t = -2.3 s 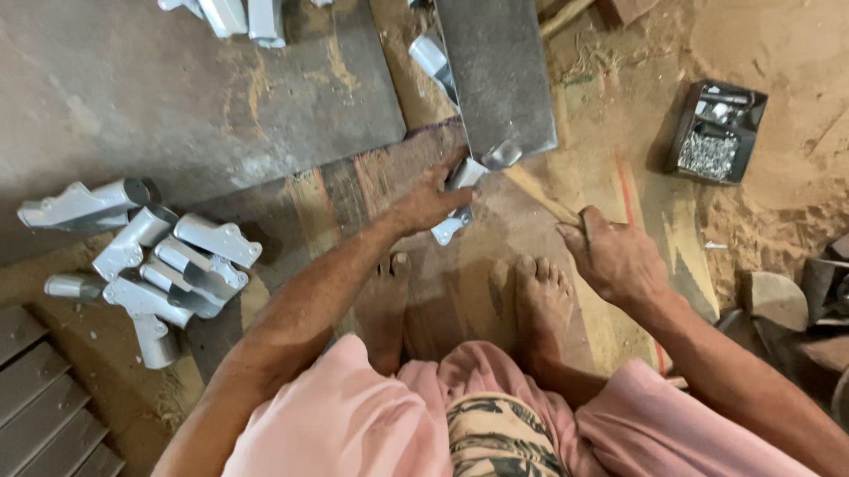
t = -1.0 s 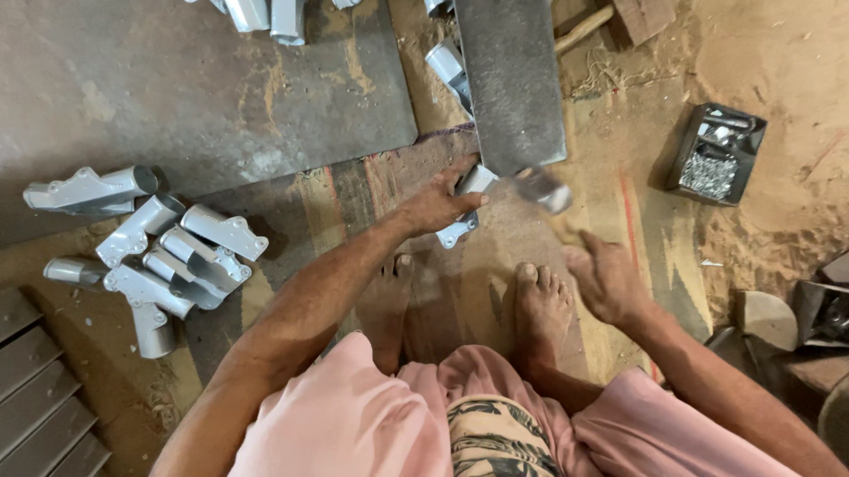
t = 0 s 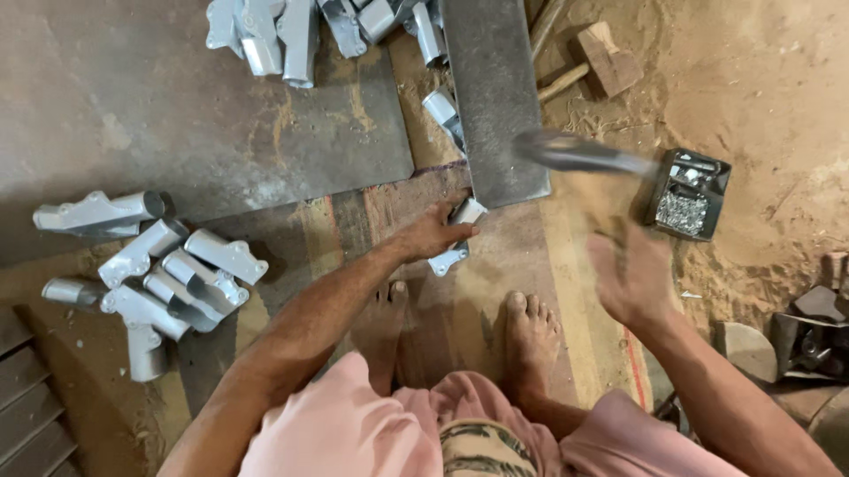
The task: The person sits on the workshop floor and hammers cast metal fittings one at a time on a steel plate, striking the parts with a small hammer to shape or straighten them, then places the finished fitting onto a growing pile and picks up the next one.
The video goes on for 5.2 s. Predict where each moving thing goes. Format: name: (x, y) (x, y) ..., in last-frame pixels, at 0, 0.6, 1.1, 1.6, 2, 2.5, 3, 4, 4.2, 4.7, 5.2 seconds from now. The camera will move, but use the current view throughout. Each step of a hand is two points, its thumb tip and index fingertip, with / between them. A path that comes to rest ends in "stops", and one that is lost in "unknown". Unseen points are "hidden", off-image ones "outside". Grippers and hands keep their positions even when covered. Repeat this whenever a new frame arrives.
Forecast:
small wooden-handled hammer: (594, 199) (540, 257) (511, 315) (511, 315) (511, 315) (511, 315) (511, 315) (511, 315) (511, 315) (510, 295) (544, 244)
silver metal fitting: (456, 237) (441, 240) (352, 224) (239, 205) stops
silver metal fitting: (444, 115) (444, 115) (444, 115) (432, 99) (386, 139) (307, 154) (340, 177) (449, 248) (436, 239) (458, 215) (455, 217)
left hand: (476, 230)/(467, 190) (465, 229)/(456, 191) (223, 210)/(203, 192) (444, 104)/(431, 87) (377, 143)/(352, 121) (274, 152)/(294, 135) (332, 162)/(325, 134) (460, 261)/(465, 211) (448, 247)/(453, 194) (469, 222)/(454, 180) (469, 221)/(454, 180)
right hand: (594, 245)/(599, 244) (547, 265)/(563, 257) (555, 313)/(553, 306) (551, 305)/(550, 311) (537, 248)/(528, 247) (476, 203)/(480, 196) (470, 204)/(475, 194) (492, 250)/(491, 240) (507, 303)/(524, 296) (527, 326)/(546, 318) (558, 281)/(569, 279)

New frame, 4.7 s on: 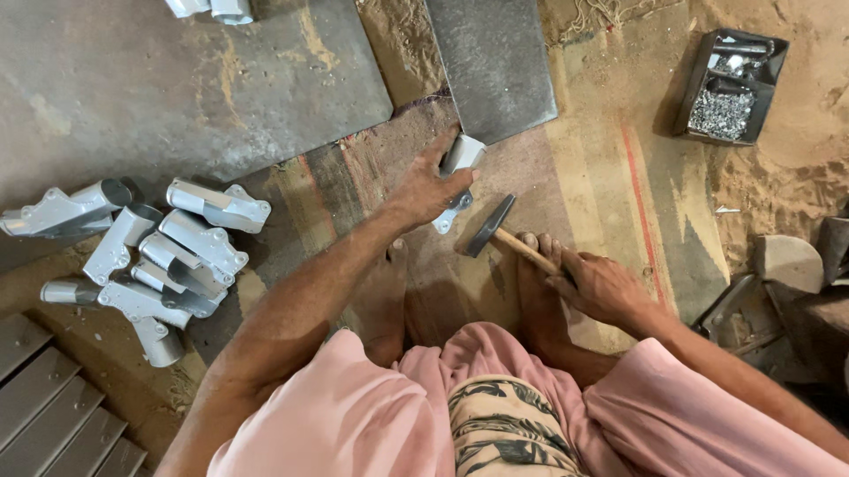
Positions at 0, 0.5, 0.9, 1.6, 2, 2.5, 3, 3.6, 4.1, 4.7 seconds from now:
small wooden-handled hammer: (528, 253) (562, 198) (577, 205) (571, 194) (543, 194) (553, 178) (541, 261) stops
silver metal fitting: (458, 179) (456, 178) (458, 176) (455, 178) (453, 178) (450, 177) (179, 259) hidden hidden hidden
silver metal fitting: (188, 7) (188, 7) (188, 7) (188, 7) (188, 7) (188, 7) (188, 7) (188, 7) outside (181, 155)
left hand: (474, 176)/(452, 126) (474, 174)/(452, 126) (474, 175)/(458, 130) (473, 172)/(460, 127) (473, 168)/(455, 123) (474, 170)/(458, 115) (247, 203)/(228, 173) (200, 68)/(146, 38) outside (120, 117)/(157, 102)
right hand: (549, 278)/(570, 266) (581, 231)/(594, 226) (575, 219)/(595, 211) (578, 194)/(589, 234) (567, 194)/(584, 189) (573, 200)/(588, 190) (651, 171)/(660, 176) (684, 114)/(690, 115) (756, 139)/(750, 147) (525, 153)/(521, 149)

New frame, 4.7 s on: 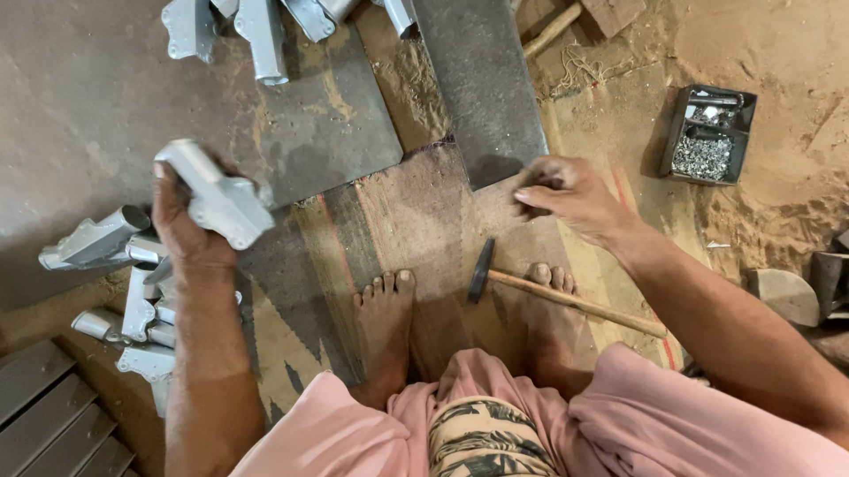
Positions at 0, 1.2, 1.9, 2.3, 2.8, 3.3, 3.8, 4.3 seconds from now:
small wooden-handled hammer: (557, 297) (557, 297) (557, 297) (528, 286) (558, 250) (562, 225) (532, 215) (563, 198)
silver metal fitting: (216, 193) (411, 256) (445, 254) (461, 220) (461, 216) stops
left hand: (165, 161)/(196, 147) (430, 244)/(430, 206) (466, 254)/(459, 205) (481, 216)/(459, 169) (483, 212)/(462, 166) (481, 212)/(464, 169) stops
right hand: (526, 193)/(523, 189) (497, 221)/(492, 209) (513, 252)/(516, 241) (557, 300)/(578, 291) (585, 282)/(595, 284) (574, 253)/(592, 243) (566, 255)/(590, 245) (596, 229)/(599, 232)

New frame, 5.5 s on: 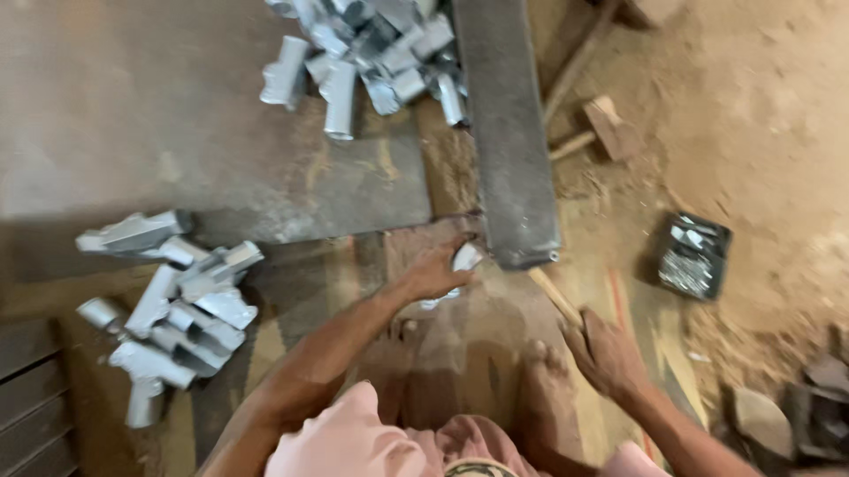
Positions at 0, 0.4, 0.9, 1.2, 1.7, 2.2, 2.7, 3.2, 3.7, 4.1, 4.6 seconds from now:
small wooden-handled hammer: (550, 291) (552, 358) stops
silver metal fitting: (454, 273) hidden hidden hidden hidden hidden (188, 289) stops
silver metal fitting: hidden hidden outside outside outside outside (258, 28) (269, 201) (391, 399) (411, 406) (417, 367)
silver metal fitting: hidden hidden outside outside outside outside outside (226, 10) (226, 10) (226, 10) hidden
left hand: (465, 275)/(462, 230) (206, 272)/(172, 238) outside outside outside outside (234, 29)/(244, 7) (226, 141)/(260, 152) (411, 309)/(433, 339) (457, 363)/(456, 378) (442, 341)/(447, 319)
right hand: (568, 328)/(578, 326) (562, 333)/(567, 332) (471, 38)/(492, 60) (483, 62)/(497, 86) (486, 80)/(497, 96) (474, 56)/(487, 70) (465, 45)/(483, 57) (670, 245)/(656, 235) (595, 298)/(589, 297) (495, 256)/(495, 251) (493, 257)/(498, 251)

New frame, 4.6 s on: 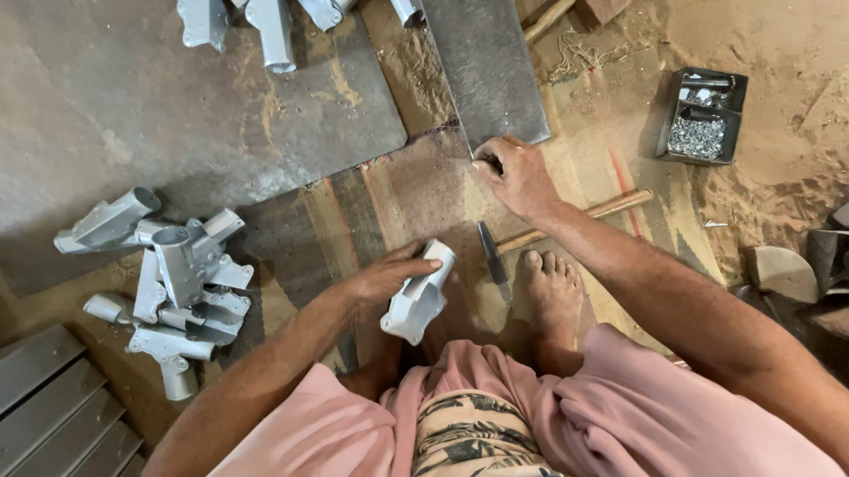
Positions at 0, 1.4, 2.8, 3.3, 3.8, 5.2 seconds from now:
small wooden-handled hammer: (550, 229) (552, 231) (533, 187) (576, 184) (582, 131) (610, 231)
silver metal fitting: (418, 293) (451, 227) (461, 198) (460, 193) (458, 192) (243, 248)
left hand: (437, 262)/(442, 240) (468, 225)/(458, 174) (481, 189)/(466, 154) (481, 185)/(470, 150) (483, 180)/(469, 141) (290, 62)/(244, 22)
right hand: (477, 166)/(481, 158) (573, 235)/(561, 222) (561, 223)/(584, 218) (588, 189)/(589, 237) (605, 176)/(616, 173) (616, 249)/(625, 258)

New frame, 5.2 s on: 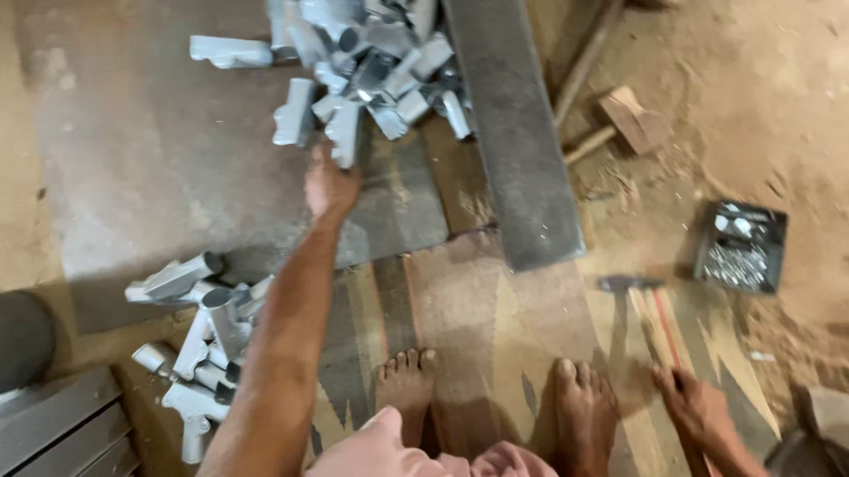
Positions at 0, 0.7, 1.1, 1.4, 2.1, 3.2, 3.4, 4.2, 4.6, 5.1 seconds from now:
small wooden-handled hammer: (653, 347) (645, 317) (645, 317) (645, 317) (645, 317) (664, 319) (654, 329) (577, 309) (584, 297) (584, 299)
silver metal fitting: (345, 133) (383, 329) (383, 321) (382, 327) (475, 355) (507, 302) (507, 302) (503, 301) stops
left hand: (359, 162)/(327, 129) (357, 265)/(383, 267) (378, 289)/(399, 291) (380, 298)/(393, 288) (493, 340)/(493, 298) (518, 297)/(499, 257) (518, 300)/(497, 260) (520, 294)/(509, 253) stops
right hand: (659, 368)/(669, 378) (556, 306)/(557, 311) (541, 284)/(545, 279) (512, 268)/(525, 263) (526, 335)/(520, 329) (681, 363)/(693, 368) (673, 367)/(685, 389) (610, 357)/(635, 359) (618, 347)/(637, 363) (621, 330)/(639, 322)

